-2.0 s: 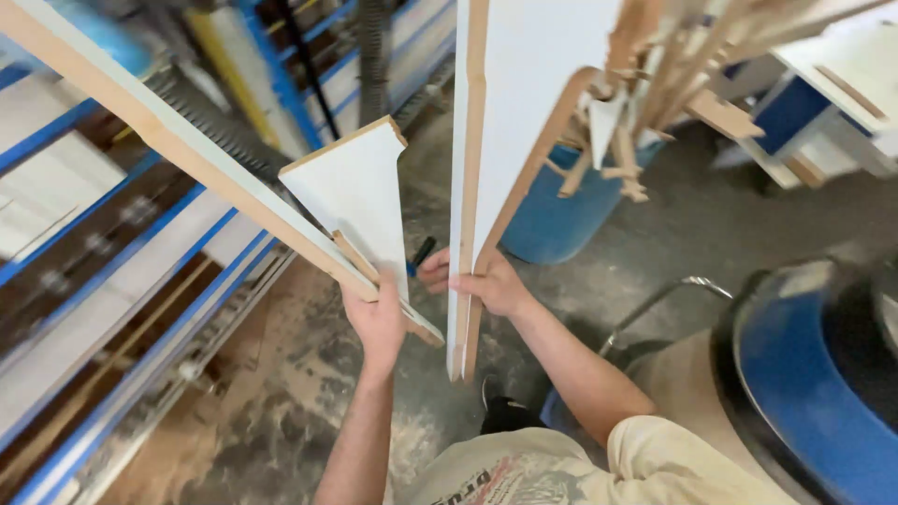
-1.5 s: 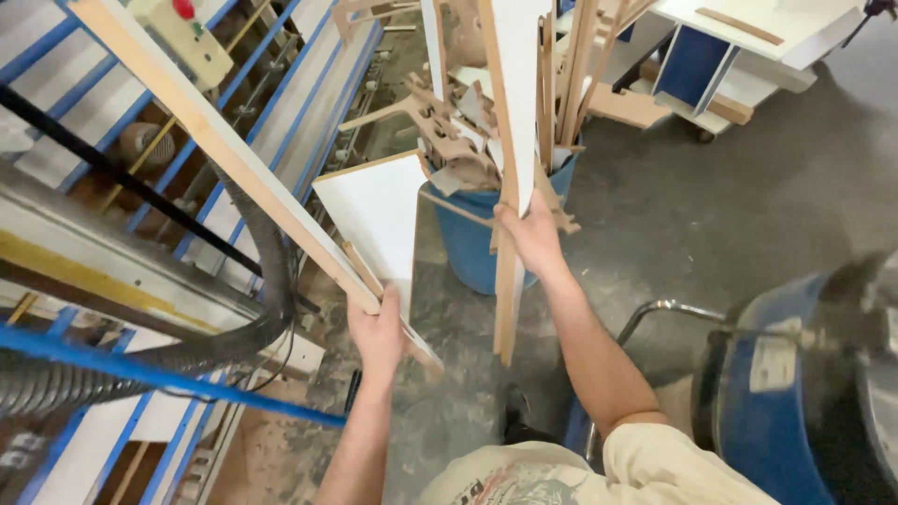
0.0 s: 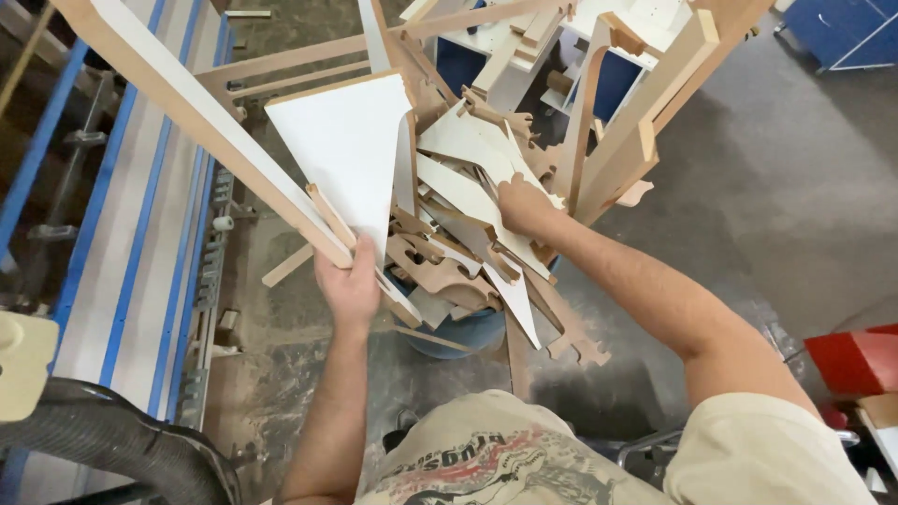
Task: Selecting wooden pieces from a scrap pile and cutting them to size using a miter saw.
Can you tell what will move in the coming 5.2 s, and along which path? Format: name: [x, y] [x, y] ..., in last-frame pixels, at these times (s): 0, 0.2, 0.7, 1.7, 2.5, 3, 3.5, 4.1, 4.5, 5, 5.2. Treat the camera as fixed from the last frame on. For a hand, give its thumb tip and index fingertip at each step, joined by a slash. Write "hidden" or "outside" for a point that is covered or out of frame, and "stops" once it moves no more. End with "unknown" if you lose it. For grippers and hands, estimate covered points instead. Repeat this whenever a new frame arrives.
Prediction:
white triangular offcut: [348, 147] [387, 135] [485, 152] [508, 154] [521, 168] [533, 182] stops
short narrow wood offcut: [333, 219] [363, 198] [424, 189] [339, 185] [463, 192] [477, 185] [500, 179] stops
long white-faced wood strip: [203, 126] [271, 106] [392, 96] [252, 115] [424, 109] [353, 120] [505, 106] [559, 134] [505, 188] [501, 195] [493, 208]
left hand: [365, 242]/[334, 219] [390, 229]/[364, 204] [436, 215]/[434, 205] [371, 212]/[377, 224] [445, 215]/[434, 210] [398, 227]/[394, 232] [465, 216]/[447, 207] [470, 167]/[480, 147] [456, 176]/[462, 168] [465, 184]/[466, 177] [460, 192]/[463, 185]
right hand: [507, 208]/[511, 199] [504, 194]/[503, 186] [516, 131]/[524, 121] [494, 187]/[507, 150] [465, 166]/[462, 156] [481, 166]/[472, 175] [546, 74]/[513, 38] [531, 137]/[551, 123] [549, 197]/[552, 192] [553, 217]/[560, 209] [533, 240]/[542, 238]

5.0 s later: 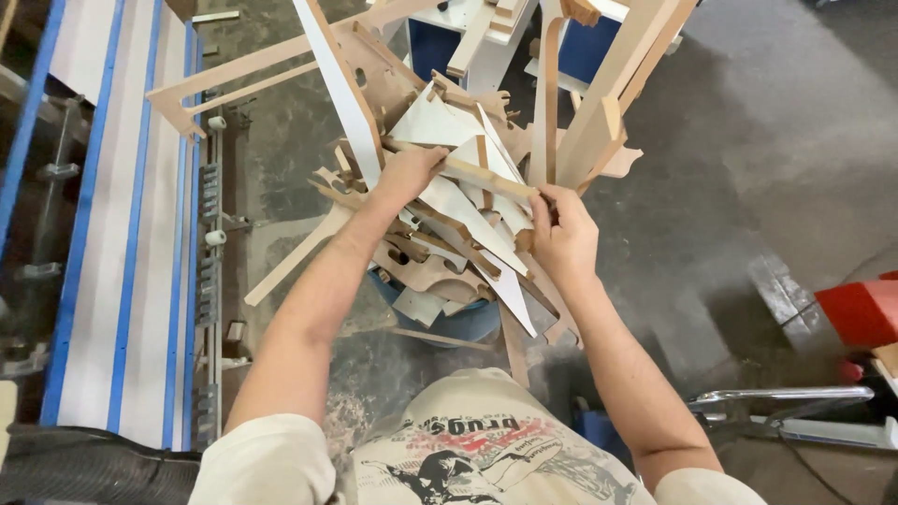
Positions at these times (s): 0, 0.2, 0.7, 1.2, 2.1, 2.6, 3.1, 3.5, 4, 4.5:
left hand: [444, 168]/[445, 161] [440, 177]/[443, 169] [436, 189]/[441, 158] [421, 309]/[420, 329] outside outside outside outside outside outside
right hand: [534, 197]/[541, 187] [515, 223]/[525, 220] [526, 218]/[540, 202] [454, 346]/[432, 349] outside outside outside outside outside outside

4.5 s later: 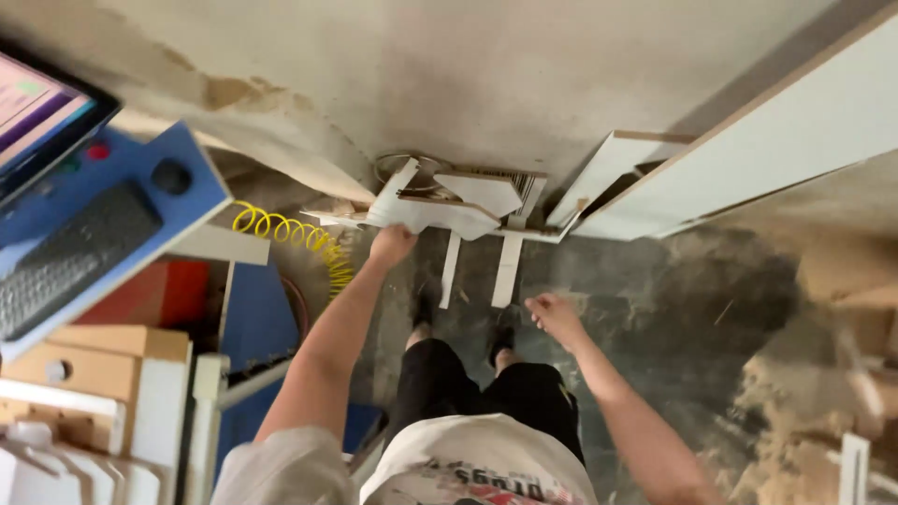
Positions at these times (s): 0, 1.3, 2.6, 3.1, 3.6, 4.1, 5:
large white panel with pointed tip: [428, 213] [433, 243] [609, 400] [591, 482] outside outside outside
white notched panel with thin L-shaped arm: [481, 192] [481, 192] [481, 192] [477, 201] [477, 208] [497, 234] hidden
left hand: [412, 241]/[408, 243] [402, 233]/[406, 230] [717, 362]/[722, 343] [480, 212]/[475, 196] [487, 199]/[492, 169] [477, 225]/[474, 225] unknown
right hand: [529, 304]/[531, 312] [453, 310]/[453, 321] [600, 438]/[619, 437] [568, 474]/[578, 461] outside outside outside

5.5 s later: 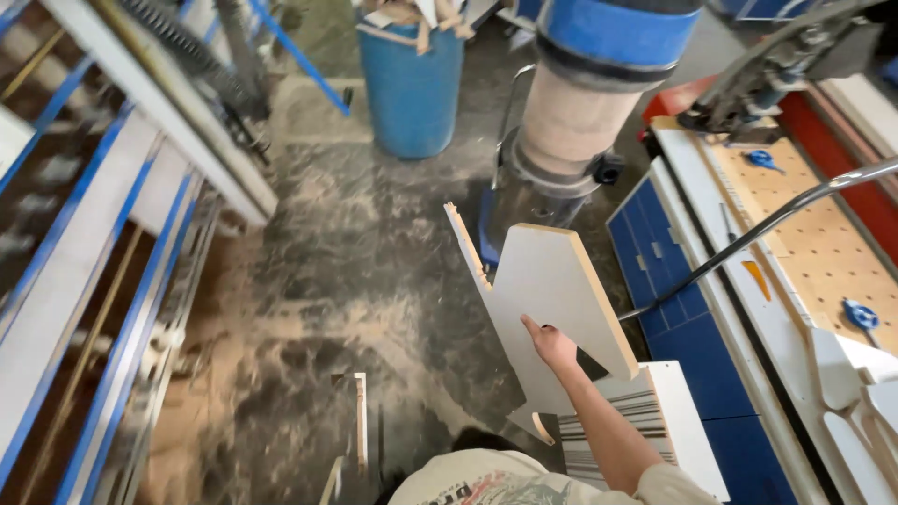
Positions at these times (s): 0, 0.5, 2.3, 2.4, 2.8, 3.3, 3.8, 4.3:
large white panel with pointed tip: [544, 297] [518, 197] outside outside outside outside outside outside
white notched panel with thin L-shaped arm: hidden [329, 309] hidden [436, 124] [469, 88] [531, 22] outside outside
right hand: [545, 335]/[523, 313] [514, 227]/[494, 219] outside/[562, 7] outside/[561, 3] outside outside outside outside

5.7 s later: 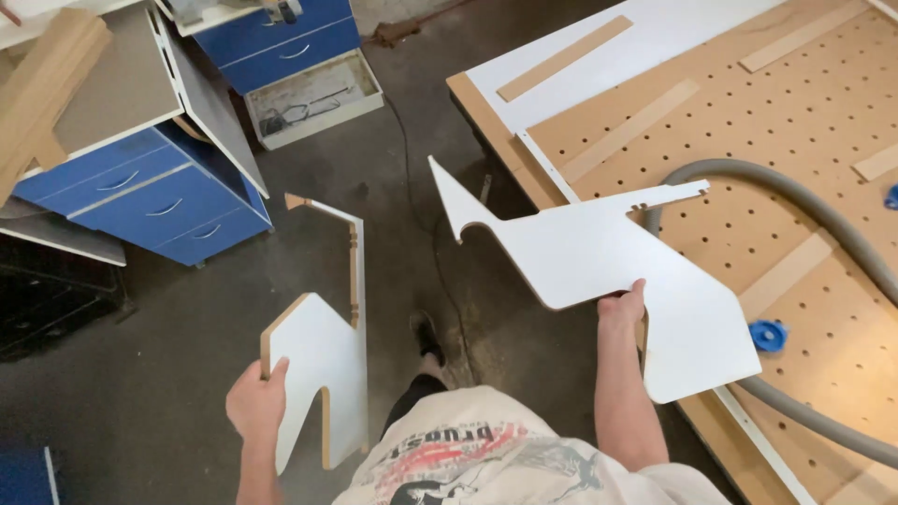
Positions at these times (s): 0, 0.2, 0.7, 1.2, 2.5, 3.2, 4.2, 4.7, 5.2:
large white panel with pointed tip: [624, 260] [607, 204] [591, 147] [477, 58] stops
white notched panel with thin L-shaped arm: [320, 358] [323, 273] [301, 119] outside outside outside [241, 20] [247, 16] outside
yellow and black miter saw: [278, 8] [278, 8] [278, 8] [278, 8] [278, 8] [278, 8] [278, 8] [278, 8] outside
left hand: [284, 359]/[278, 389] [292, 269]/[273, 291] [270, 121]/[259, 140] outside outside [231, 16]/[230, 11] [215, 76]/[204, 100] [221, 61]/[216, 86] [228, 3]/[225, 45]
right hand: [644, 277]/[631, 269] [625, 224]/[617, 228] [617, 180]/[610, 176] [565, 149]/[563, 171] outside outside [370, 13]/[360, 4] unknown

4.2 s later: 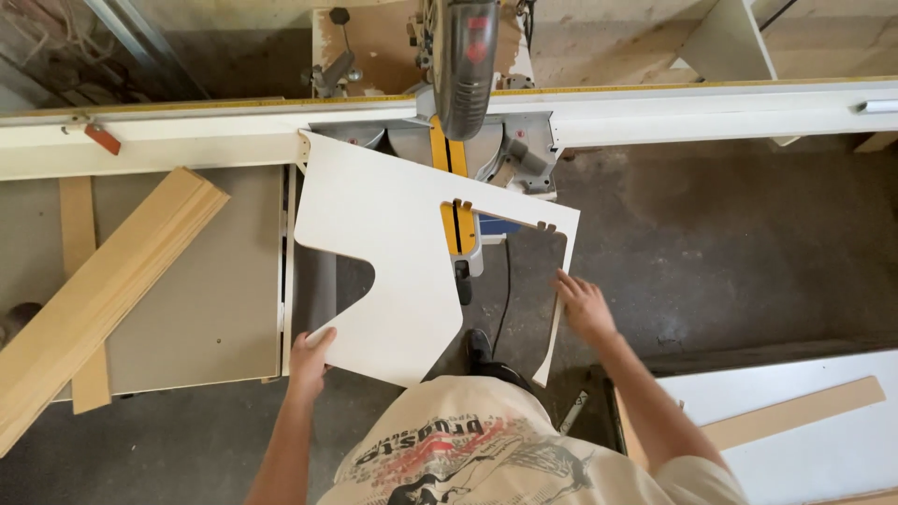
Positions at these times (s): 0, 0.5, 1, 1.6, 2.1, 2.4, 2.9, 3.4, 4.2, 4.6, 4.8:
yellow and black miter saw: [466, 63] [466, 63] [474, 78] [475, 114] [474, 117] [482, 120] [485, 124] stops
left hand: [337, 328]/[311, 331] [352, 321]/[332, 329] [395, 297]/[366, 318] [393, 291]/[365, 328] [395, 291]/[366, 328] [396, 296]/[375, 325] stops

